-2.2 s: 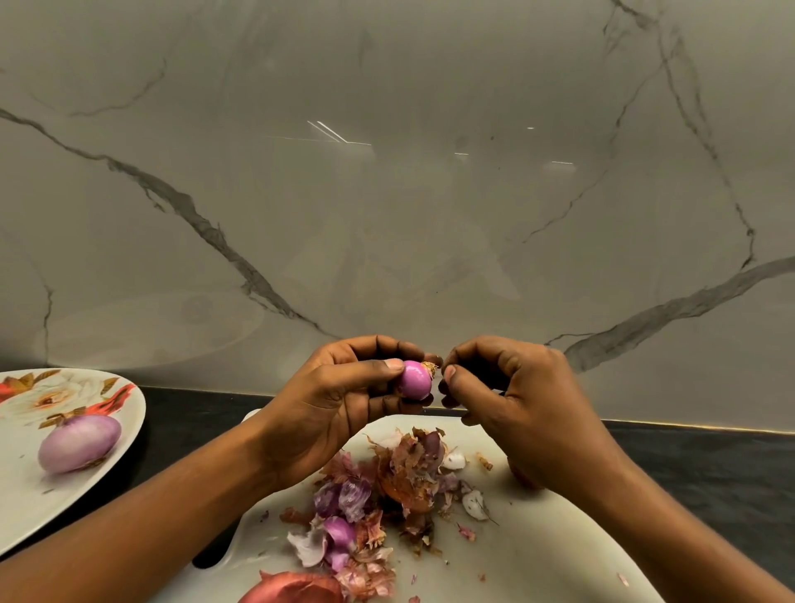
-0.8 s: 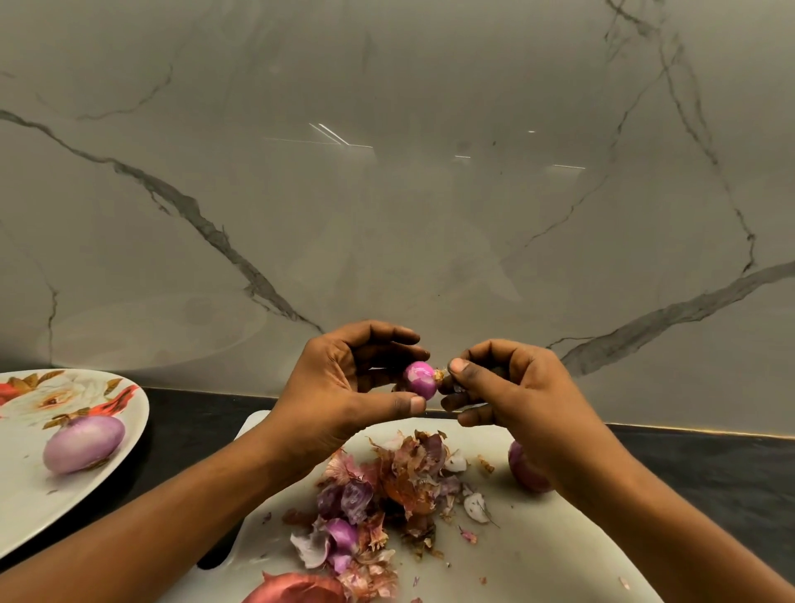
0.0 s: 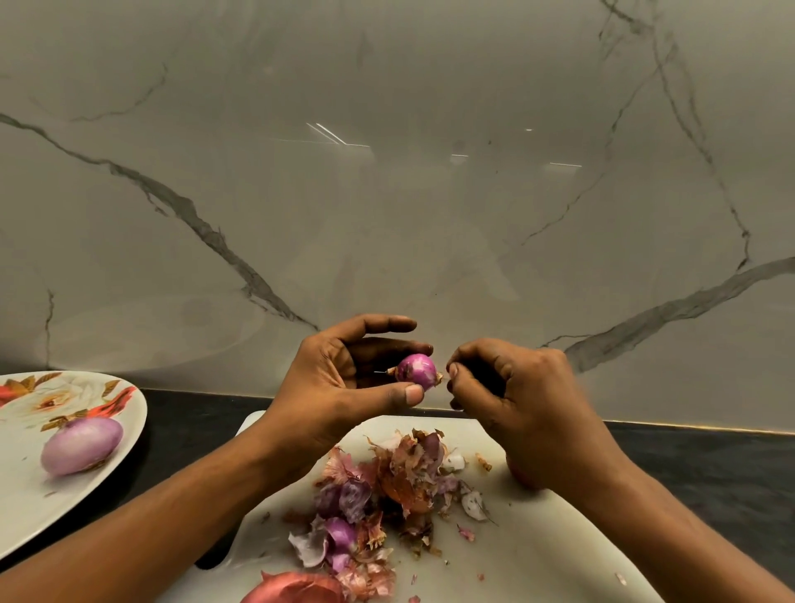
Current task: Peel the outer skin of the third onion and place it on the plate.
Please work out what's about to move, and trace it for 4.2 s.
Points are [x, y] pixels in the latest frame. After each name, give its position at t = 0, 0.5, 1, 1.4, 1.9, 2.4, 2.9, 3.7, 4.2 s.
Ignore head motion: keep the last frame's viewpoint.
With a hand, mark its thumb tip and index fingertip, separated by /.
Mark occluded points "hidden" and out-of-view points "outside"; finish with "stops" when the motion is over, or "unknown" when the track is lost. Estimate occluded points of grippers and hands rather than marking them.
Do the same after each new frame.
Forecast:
small purple onion: [416, 372] [414, 369] [416, 376] [411, 383] [413, 385] [414, 376] [402, 367] outside [4, 487]
left hand: [413, 401]/[408, 329] [412, 388]/[409, 342] [418, 398]/[417, 361] [424, 406]/[423, 349] [426, 411]/[422, 346] [423, 404]/[419, 344] [411, 386]/[412, 347] [17, 476]/[18, 448] [35, 520]/[43, 445]
right hand: [454, 369]/[446, 372] [440, 391]/[429, 375] [448, 388]/[439, 393] [438, 383]/[431, 368] [434, 382]/[432, 380] [438, 371]/[436, 401] [441, 378]/[449, 395] [435, 403]/[433, 411] [431, 410]/[429, 410]

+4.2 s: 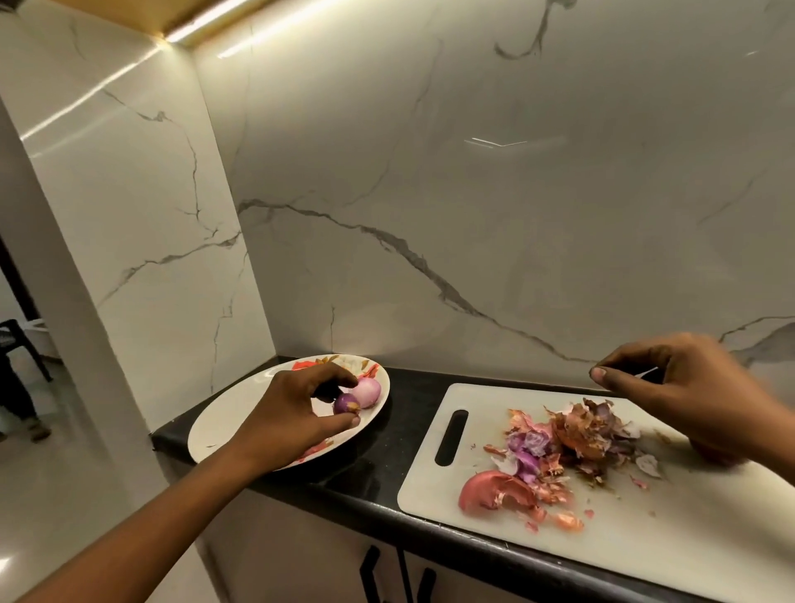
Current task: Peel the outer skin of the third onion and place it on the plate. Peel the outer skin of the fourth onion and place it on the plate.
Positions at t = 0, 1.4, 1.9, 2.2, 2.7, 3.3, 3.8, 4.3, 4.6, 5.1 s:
round pink onion: [717, 451] [716, 436] [619, 380] [596, 360] [590, 358] [591, 360] [584, 345] [586, 354] [591, 352] [581, 333]
left hand: [360, 421]/[359, 384] [562, 378]/[564, 377] [614, 406]/[611, 354] [593, 389]/[593, 337] [593, 386]/[592, 333] [596, 381]/[594, 336] [578, 367]/[584, 323] [585, 378]/[586, 331] [589, 370]/[592, 329] [572, 346]/[584, 312]
right hand: [596, 379]/[594, 379] [679, 454]/[676, 420] [608, 353]/[600, 366] [618, 363]/[596, 339] [614, 357]/[605, 337] [620, 346]/[612, 342] [646, 321]/[626, 323] [614, 352]/[605, 337] [620, 339]/[606, 333] [634, 322]/[609, 328]

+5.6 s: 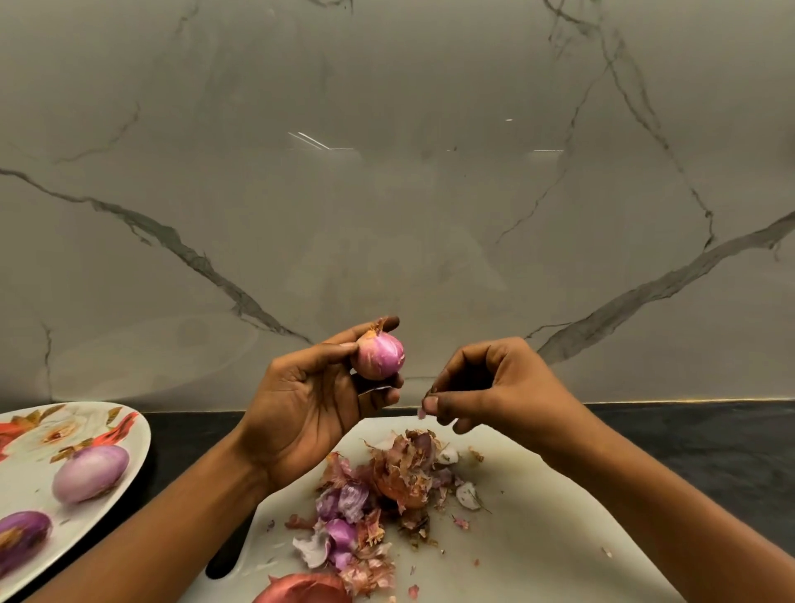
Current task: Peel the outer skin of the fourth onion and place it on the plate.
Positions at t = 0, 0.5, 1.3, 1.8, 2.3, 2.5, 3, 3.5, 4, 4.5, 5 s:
round pink onion: [379, 356] [397, 378] [411, 400] [397, 379] [405, 383] [406, 383] [412, 381] [411, 379] [402, 382] [414, 384] [422, 374]
left hand: [353, 350]/[396, 324] [376, 364]/[407, 351] [404, 384]/[418, 368] [387, 368]/[400, 349] [407, 384]/[405, 352] [411, 391]/[406, 357] [395, 375]/[417, 355] [385, 358]/[407, 344] [375, 359]/[395, 354] [393, 374]/[406, 353] [383, 362]/[389, 355]
right hand: [433, 407]/[438, 398] [429, 379]/[426, 365] [427, 372]/[418, 371] [447, 351]/[439, 355] [412, 416]/[405, 355] [410, 418]/[403, 351] [411, 413]/[410, 354] [408, 409]/[412, 352] [400, 414]/[407, 360] [407, 416]/[412, 354] [412, 408]/[426, 353]

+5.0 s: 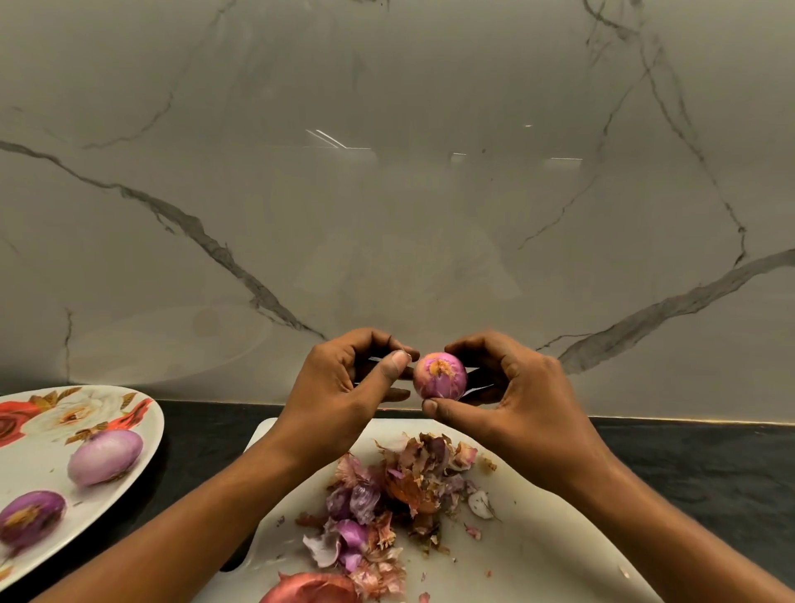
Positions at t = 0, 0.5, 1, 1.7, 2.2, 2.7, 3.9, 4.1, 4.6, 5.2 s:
round pink onion: [440, 377] [445, 379] [444, 378] [442, 387] [443, 379] [446, 382] [433, 392] [433, 392] [433, 392] [441, 372]
left hand: [400, 363]/[406, 356] [426, 393]/[425, 353] [410, 383]/[425, 358] [417, 386]/[418, 366] [395, 362]/[399, 360] [421, 385]/[422, 359] [418, 395]/[428, 368] [415, 392]/[425, 371] [415, 382]/[427, 369] [413, 371]/[429, 355]
right hand: [428, 411]/[444, 356] [428, 412]/[436, 346] [435, 420]/[433, 351] [425, 421]/[433, 351] [426, 415]/[434, 348] [434, 424]/[436, 358] [426, 430]/[418, 366] [428, 434]/[417, 367] [428, 436]/[419, 365] [437, 410]/[427, 358]

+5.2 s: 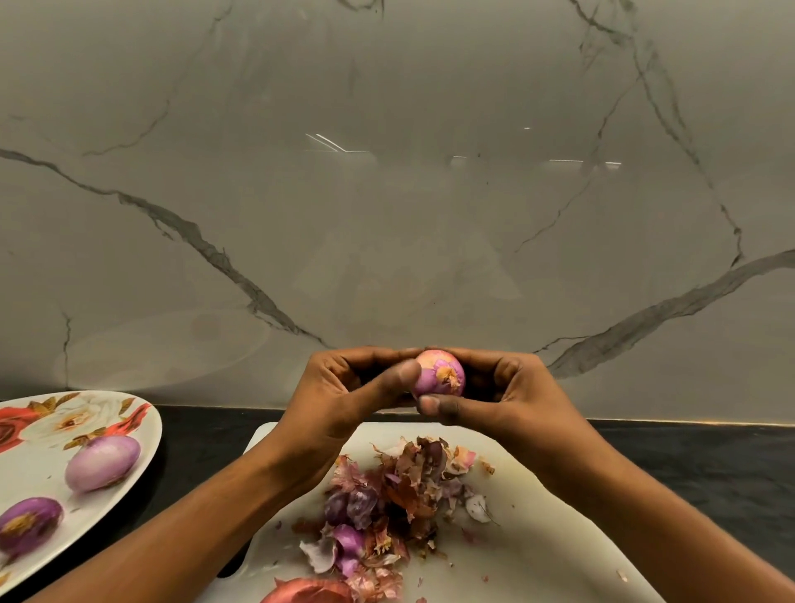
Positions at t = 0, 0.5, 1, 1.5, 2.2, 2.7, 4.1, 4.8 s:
left hand: [409, 375]/[426, 359] [400, 365]/[413, 362] [392, 366]/[396, 354] [414, 395]/[418, 364] [409, 389]/[418, 361] [402, 371]/[405, 363] [393, 379]/[393, 380] [392, 384]/[390, 377]
right hand: [433, 414]/[424, 362] [437, 406]/[419, 366] [441, 408]/[432, 358] [433, 428]/[427, 361] [438, 426]/[430, 357] [439, 409]/[441, 361] [432, 428]/[428, 362] [433, 402]/[430, 338]

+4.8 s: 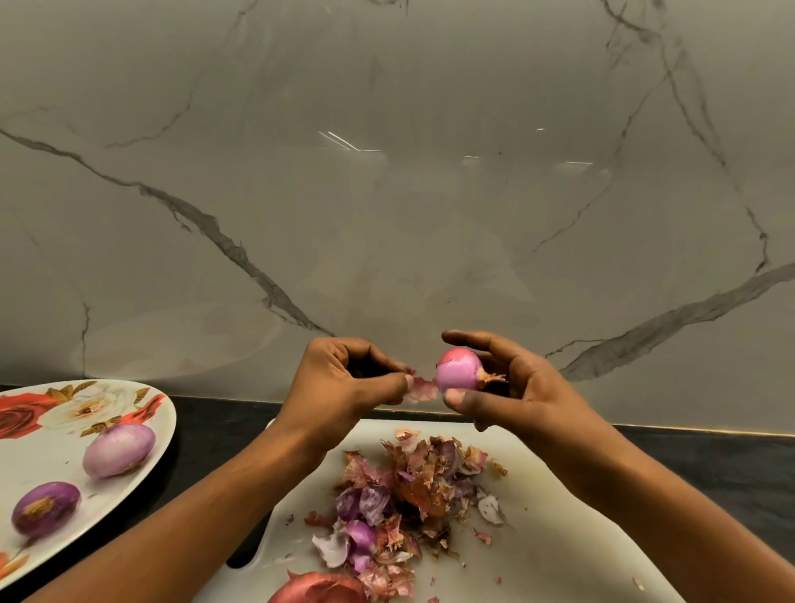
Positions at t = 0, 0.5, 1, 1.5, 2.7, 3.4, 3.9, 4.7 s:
round pink onion: [460, 373] [449, 398] [448, 389] [466, 381] [463, 383] [462, 385] [456, 394] [455, 397]
left hand: [406, 382]/[404, 375] [425, 396]/[424, 376] [410, 367]/[411, 370] [419, 393]/[417, 379] [433, 400]/[434, 384] [421, 372]/[422, 367] [436, 405]/[437, 369] [432, 391]/[431, 375]
right hand: [449, 401]/[446, 337] [441, 439]/[435, 371] [447, 433]/[438, 357] [461, 423]/[460, 361] [451, 433]/[451, 361] [446, 428]/[441, 356] [447, 432]/[435, 363] [448, 433]/[434, 362]

